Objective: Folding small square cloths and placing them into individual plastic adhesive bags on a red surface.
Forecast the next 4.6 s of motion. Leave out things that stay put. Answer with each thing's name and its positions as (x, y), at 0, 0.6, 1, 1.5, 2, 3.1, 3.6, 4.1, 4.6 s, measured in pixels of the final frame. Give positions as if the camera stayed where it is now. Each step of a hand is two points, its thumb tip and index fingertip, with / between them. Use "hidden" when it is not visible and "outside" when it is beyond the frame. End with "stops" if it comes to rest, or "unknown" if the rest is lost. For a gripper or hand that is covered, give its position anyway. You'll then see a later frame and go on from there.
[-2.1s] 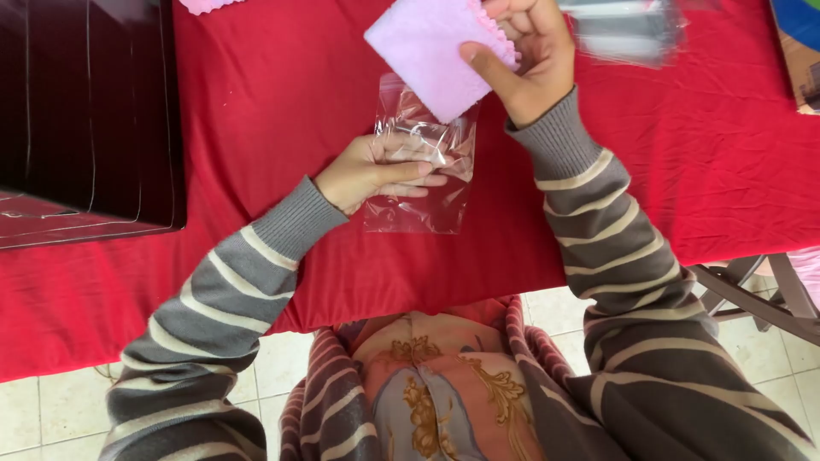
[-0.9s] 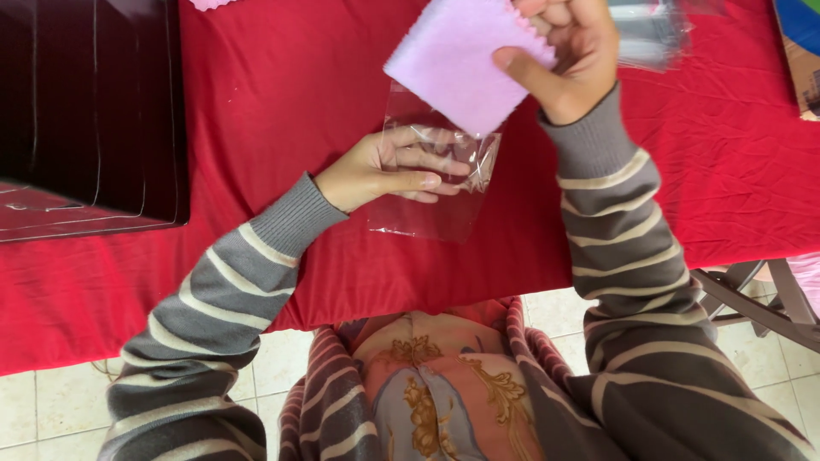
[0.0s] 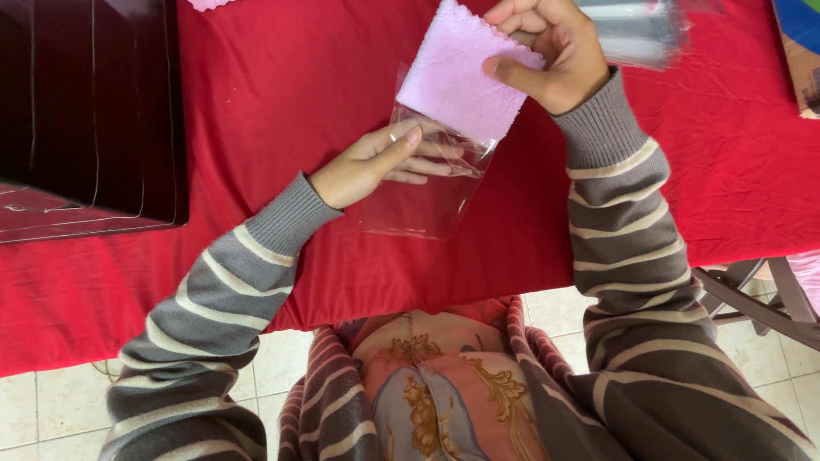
folded pink cloth: (470, 73) (462, 93) (460, 94) (457, 93) (456, 99) (455, 104) (449, 112) (451, 119) (447, 119)
clear plastic adhesive bag: (433, 158) (427, 164) (427, 164) (423, 163) (423, 164) (420, 166) (418, 165) (413, 182) (412, 179)
left hand: (417, 132)/(451, 127) (408, 120)/(445, 115) (407, 129)/(439, 130) (420, 149)/(440, 122) (411, 130)/(437, 112) (420, 140)/(437, 95) (419, 148)/(441, 116) (416, 154)/(451, 142) (416, 152)/(454, 137)
right hand: (482, 63)/(490, 25) (476, 86)/(475, 42) (471, 84)/(467, 43) (447, 111)/(453, 22) (444, 121)/(446, 27) (434, 121)/(452, 17) (428, 134)/(442, 33) (432, 133)/(440, 32) (449, 108)/(454, 14)

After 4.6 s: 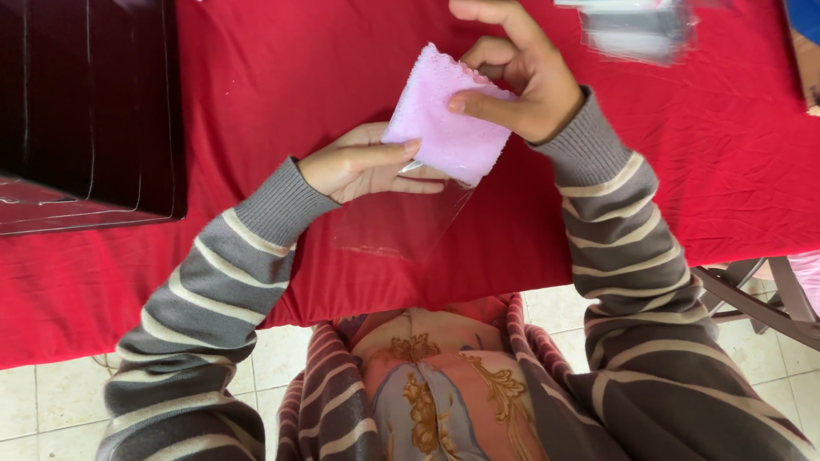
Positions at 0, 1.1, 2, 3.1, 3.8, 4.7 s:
folded pink cloth: (448, 115) (438, 107) (445, 132) (447, 130) (438, 125) (432, 144)
left hand: (417, 149)/(455, 134) (414, 158)/(446, 142) (423, 164)/(451, 149) (427, 174)/(452, 132) (419, 151)/(444, 129) (420, 160)/(445, 105)
right hand: (450, 105)/(457, 8) (459, 152)/(453, 36) (441, 127)/(434, 46) (467, 129)/(463, 43) (454, 122)/(457, 63) (454, 133)/(467, 116)

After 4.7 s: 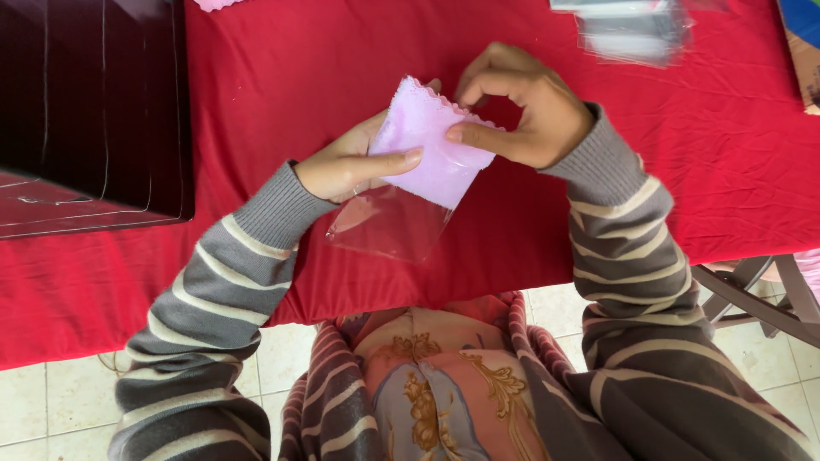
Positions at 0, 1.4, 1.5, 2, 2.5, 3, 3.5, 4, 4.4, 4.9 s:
folded pink cloth: (430, 143) (367, 85) (370, 90) (373, 91) (372, 91) (377, 93) (362, 82) (358, 74) stops
clear plastic adhesive bag: (409, 179) (314, 53) (320, 55) (322, 55) (323, 52) (328, 53) (327, 56) (336, 57) (344, 62) (348, 60)
left hand: (418, 159)/(443, 106) (327, 64)/(356, 21) (329, 67)/(362, 27) (331, 62)/(377, 23) (333, 62)/(384, 22) (342, 66)/(398, 42) (344, 77)/(394, 36) (355, 89)/(403, 52) (368, 107)/(413, 93) (371, 108)/(413, 103)
right hand: (451, 133)/(464, 116) (379, 178)/(371, 132) (381, 174)/(372, 133) (383, 133)/(370, 129) (397, 136)/(376, 122) (389, 133)/(371, 124) (378, 169)/(363, 132) (374, 194)/(358, 121) (375, 202)/(362, 124) (371, 220)/(355, 134)

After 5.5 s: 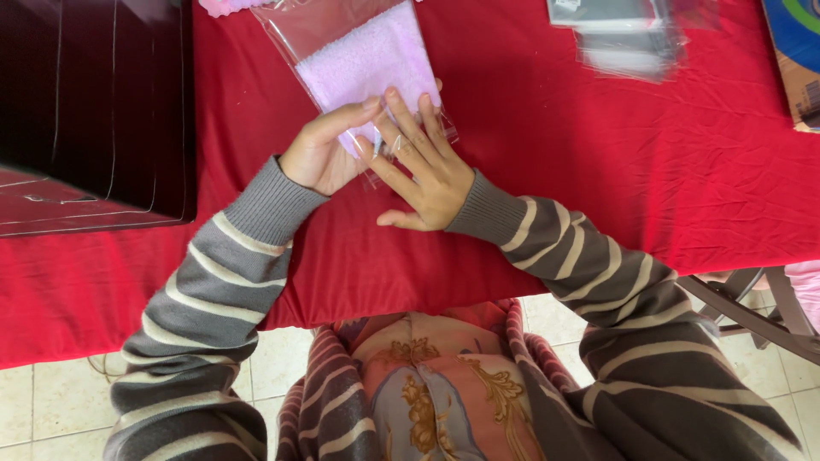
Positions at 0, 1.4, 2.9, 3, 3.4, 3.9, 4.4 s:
folded pink cloth: (369, 76) (355, 86) (352, 69) (350, 65) (341, 65) (382, 86) (419, 185)
clear plastic adhesive bag: (359, 72) (347, 84) (361, 89) (358, 87) (355, 87) (394, 111) (438, 180)
left hand: (379, 103)/(401, 120) (314, 62)/(384, 36) (364, 104)/(426, 82) (353, 93)/(413, 62) (348, 99)/(358, 106) (377, 113)/(369, 68) (389, 158)/(395, 158)
right hand: (377, 230)/(359, 144) (381, 229)/(354, 155) (375, 223)/(357, 138) (368, 216)/(355, 140) (431, 97)/(443, 59) (429, 106)/(426, 105) (442, 148)/(419, 119)

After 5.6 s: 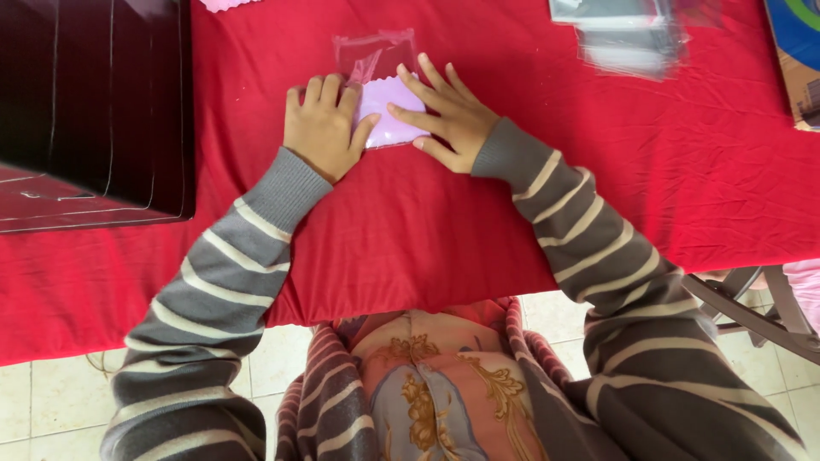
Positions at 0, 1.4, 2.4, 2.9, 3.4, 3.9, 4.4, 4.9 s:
folded pink cloth: (387, 111) (387, 111) (387, 111) (387, 111) (383, 103) (377, 100) (398, 81) (399, 117)
clear plastic adhesive bag: (382, 90) (385, 87) (385, 87) (385, 87) (385, 79) (394, 78) (404, 60) (398, 84)
left hand: (378, 113)/(352, 83) (395, 128)/(385, 81) (340, 78)/(337, 59) (316, 70)/(328, 70) (352, 95)/(358, 104) (347, 53)/(387, 73) (356, 67)/(389, 62) (356, 73)/(360, 84)
right hand: (414, 138)/(386, 108) (396, 133)/(394, 81) (447, 50)/(410, 68) (456, 71)/(449, 76) (428, 95)/(421, 76) (404, 129)/(391, 84) (438, 77)/(444, 54) (438, 77)/(434, 78)

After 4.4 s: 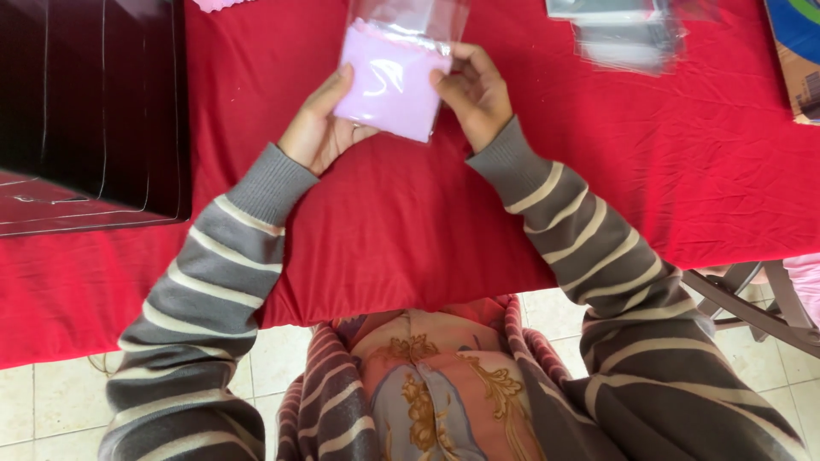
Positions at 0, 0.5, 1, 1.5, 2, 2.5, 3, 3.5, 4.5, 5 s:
folded pink cloth: (392, 81) (394, 117) (381, 118) stops
clear plastic adhesive bag: (398, 59) (392, 83) (377, 91) stops
left hand: (350, 66)/(383, 61) (351, 73)/(354, 83) (340, 76)/(327, 56) (422, 157)/(372, 87) (422, 149)/(371, 87) (401, 128)/(372, 89) (371, 88)/(358, 91) (353, 74)/(345, 85) (314, 57)/(330, 82) (324, 81)/(315, 97)
right hand: (433, 76)/(438, 53) (433, 75)/(429, 76) (446, 66)/(448, 36) (383, 142)/(382, 91) (383, 143)/(383, 92) (386, 144)/(381, 89) (418, 68)/(394, 83) (430, 50)/(403, 77) (445, 42)/(418, 71) (438, 71)/(434, 77)

